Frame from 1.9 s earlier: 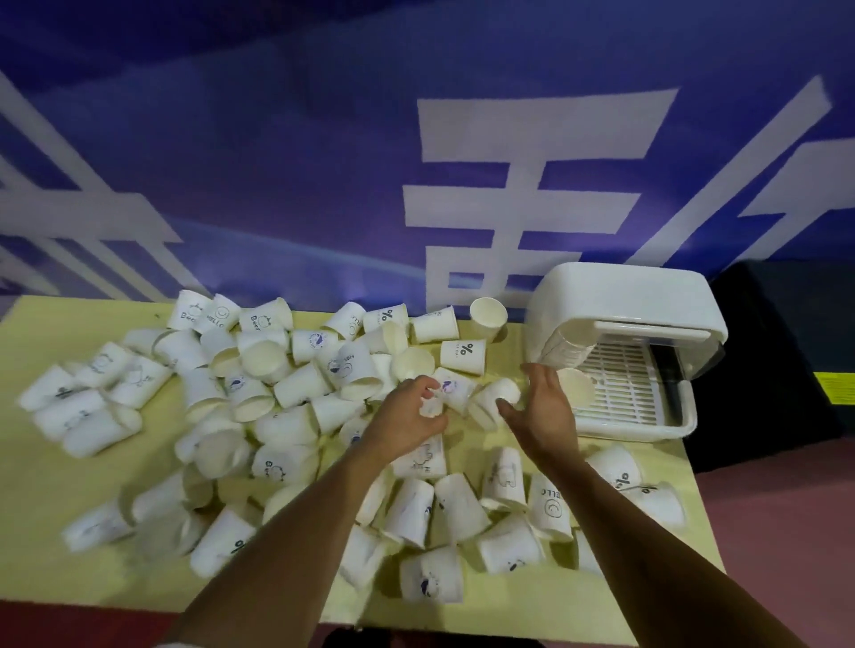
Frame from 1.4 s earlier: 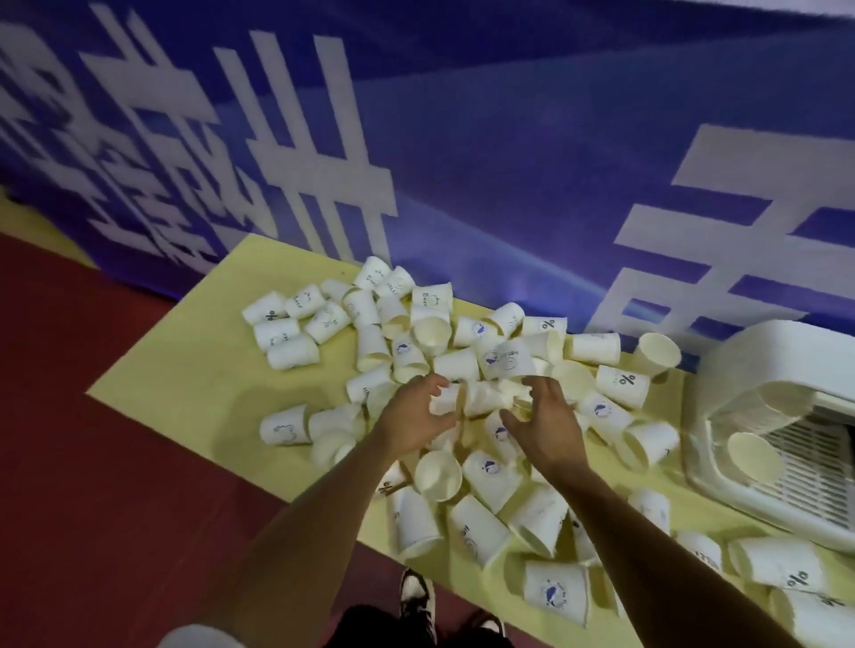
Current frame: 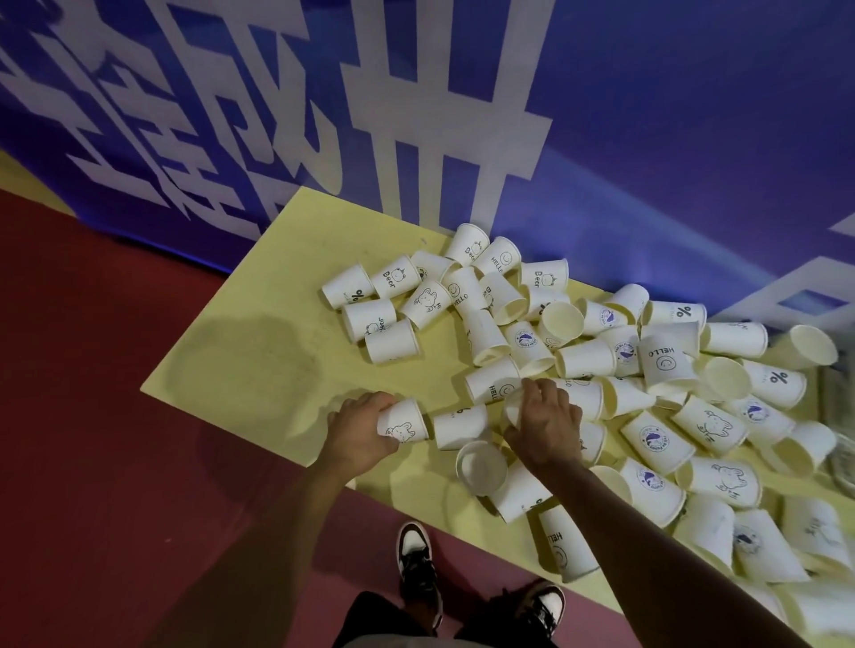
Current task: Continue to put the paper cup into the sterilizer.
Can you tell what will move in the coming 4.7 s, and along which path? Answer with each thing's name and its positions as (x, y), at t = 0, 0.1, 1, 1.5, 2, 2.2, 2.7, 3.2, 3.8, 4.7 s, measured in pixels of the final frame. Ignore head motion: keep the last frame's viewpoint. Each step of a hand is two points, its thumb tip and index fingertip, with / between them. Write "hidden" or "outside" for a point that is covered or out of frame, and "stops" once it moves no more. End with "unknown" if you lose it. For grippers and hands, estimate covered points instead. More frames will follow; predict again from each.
white paper cup with animal drawing: (402, 422) (404, 408) (644, 402) (765, 432) (842, 462) outside outside outside outside outside
white paper cup: (517, 409) (518, 406) (770, 446) outside outside outside outside outside outside outside
left hand: (396, 441)/(394, 400) (401, 427)/(394, 386) (665, 428)/(638, 376) (795, 464)/(775, 404) outside outside outside outside outside (615, 417)/(596, 373)
right hand: (511, 433)/(527, 390) (510, 434)/(531, 388) (767, 466)/(815, 433) outside outside outside outside outside outside (675, 420)/(687, 386)

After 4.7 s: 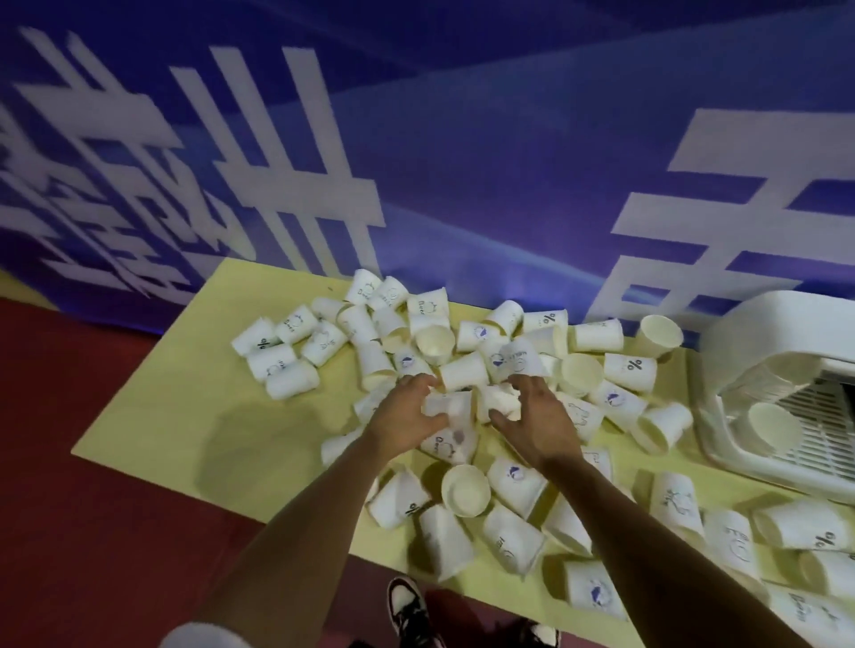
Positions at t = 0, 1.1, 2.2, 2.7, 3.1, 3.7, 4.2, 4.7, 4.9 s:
white paper cup: (293, 379) (298, 380) (291, 384) (337, 378) (442, 414) (585, 401) (700, 397) (723, 415) (743, 416)
white paper cup with animal drawing: (323, 343) (323, 343) (313, 335) (392, 342) (517, 398) (693, 415) (832, 402) (820, 424) (844, 415)
left hand: (448, 415)/(436, 380) (282, 398)/(281, 369) (276, 398)/(281, 371) (329, 400)/(323, 369) (448, 437)/(426, 398) (585, 419)/(567, 377) (691, 422)/(670, 375) (709, 442)/(686, 401) (729, 442)/(705, 399)
right hand: (491, 410)/(508, 380) (306, 358)/(326, 349) (298, 340)/(328, 352) (379, 352)/(418, 349) (507, 413)/(533, 407) (665, 432)/(702, 422) (789, 423)/(822, 405) (775, 437)/(816, 416) (773, 421)/(783, 415)

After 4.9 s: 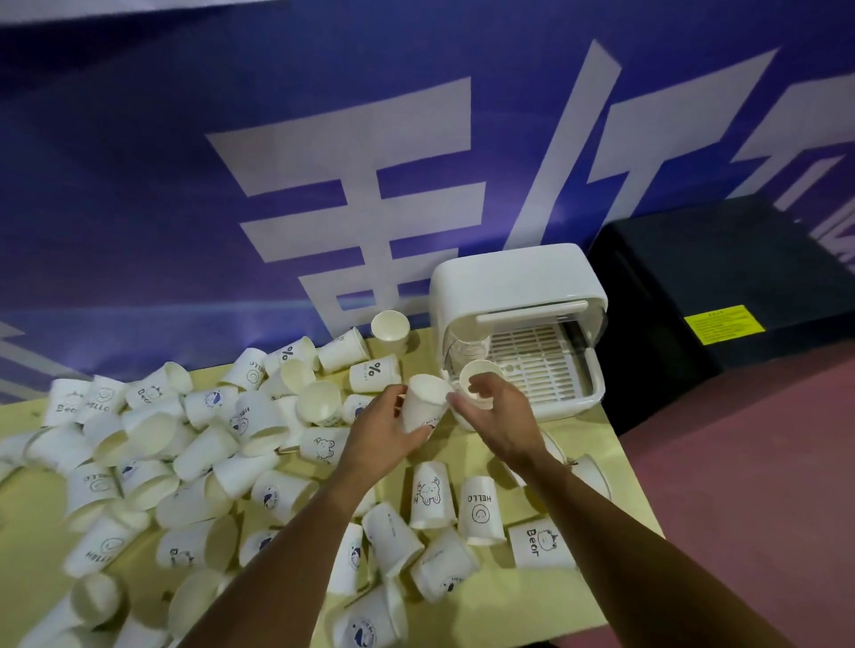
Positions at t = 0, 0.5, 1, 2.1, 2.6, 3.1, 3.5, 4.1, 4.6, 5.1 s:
white paper cup: (425, 402) (448, 394) (486, 370) (444, 401) stops
left hand: (433, 427)/(411, 391) (455, 421)/(430, 381) (439, 421)/(421, 387) (187, 479)/(177, 456) outside outside outside outside outside outside
right hand: (451, 395)/(472, 379) (443, 399)/(469, 372) (470, 387)/(499, 350) (219, 465)/(240, 420) (31, 544)/(53, 492) outside outside outside outside outside

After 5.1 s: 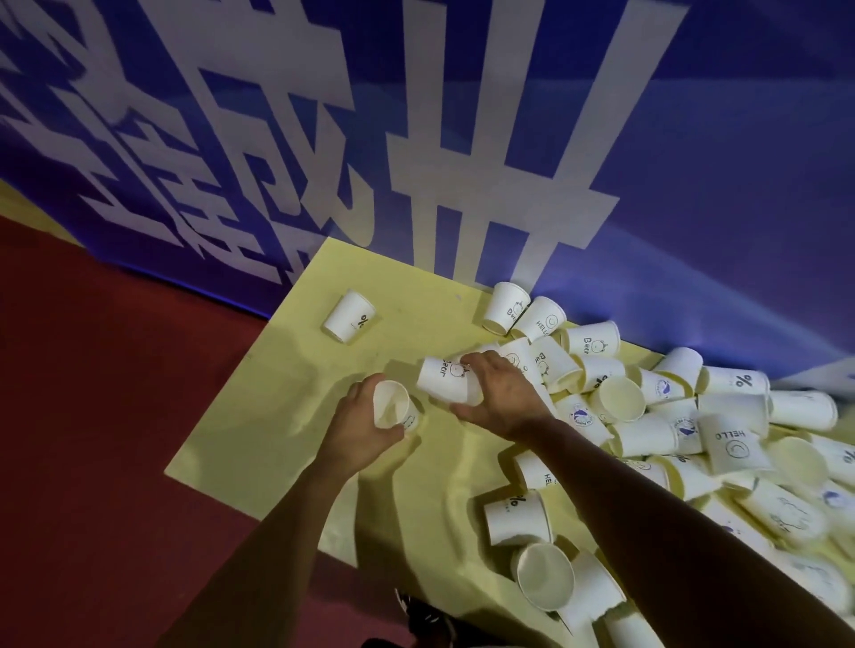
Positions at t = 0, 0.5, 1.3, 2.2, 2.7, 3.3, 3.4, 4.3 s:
white paper cup with black print: (394, 406) (439, 411) (693, 500) outside outside outside outside outside
white paper cup with Bear print: (448, 379) (529, 410) (776, 507) outside outside outside outside hidden
left hand: (402, 430)/(381, 375) (446, 434)/(428, 378) (686, 523)/(659, 445) outside outside outside outside outside
right hand: (450, 407)/(464, 360) (517, 433)/(550, 379) (762, 536)/(791, 470) outside outside outside outside outside

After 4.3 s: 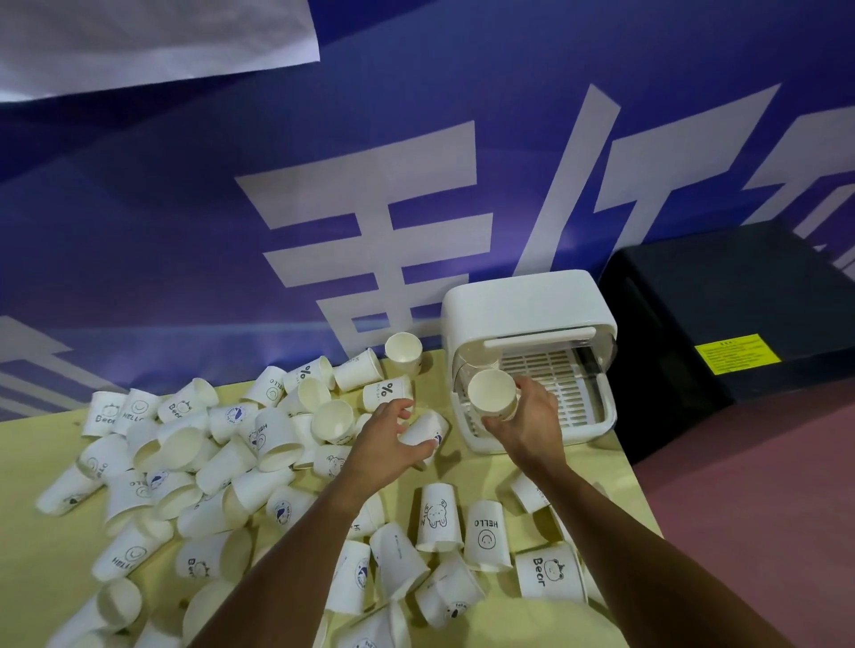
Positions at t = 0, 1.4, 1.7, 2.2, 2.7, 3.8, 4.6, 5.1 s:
white paper cup with percent sign: outside outside outside outside outside outside (49, 487) (182, 461)
white paper cup: (67, 490) (67, 490) (67, 490) (67, 490) (67, 483) (48, 479) (103, 472) (249, 466)
left hand: (434, 441)/(412, 401) (63, 580)/(46, 549) outside outside outside outside outside (137, 521)/(122, 486)
right hand: (484, 421)/(515, 381) (107, 544)/(144, 483) (9, 571)/(57, 506) outside/(12, 504) (12, 505)/(47, 514) outside/(30, 496) (52, 520)/(100, 479) (209, 521)/(248, 477)

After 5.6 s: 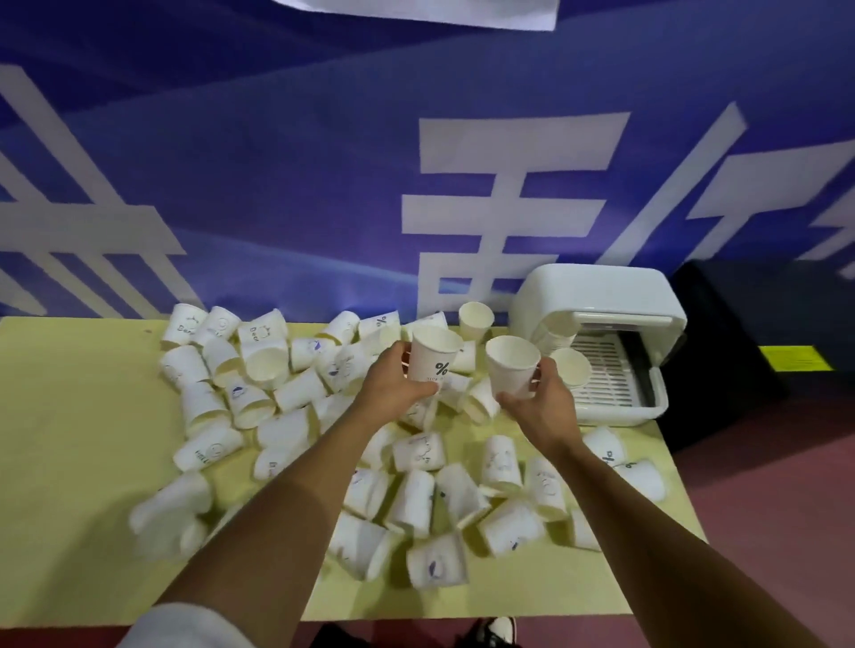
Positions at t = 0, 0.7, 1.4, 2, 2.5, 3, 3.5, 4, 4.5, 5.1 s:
white paper cup with percent sign: (433, 355) (524, 363) (567, 345) (577, 356) (566, 367) (567, 363) (569, 366) (569, 366) hidden hidden
white paper cup: (512, 367) (578, 354) hidden hidden hidden hidden hidden hidden hidden hidden
left hand: (440, 385)/(419, 353) (537, 386)/(512, 355) (572, 369)/(551, 338) (547, 378)/(529, 353) (543, 387)/(522, 363) (536, 386)/(514, 361) (437, 405)/(418, 380) (253, 454)/(237, 433) (155, 499)/(148, 478) (167, 507)/(169, 479)
right hand: (500, 394)/(523, 365) (572, 369)/(594, 344) (574, 345)/(583, 338) (573, 368)/(595, 346) (562, 382)/(586, 354) (566, 377)/(585, 348) (465, 398)/(474, 370) (293, 436)/(309, 400) (176, 505)/(201, 459) (159, 561)/(182, 506)

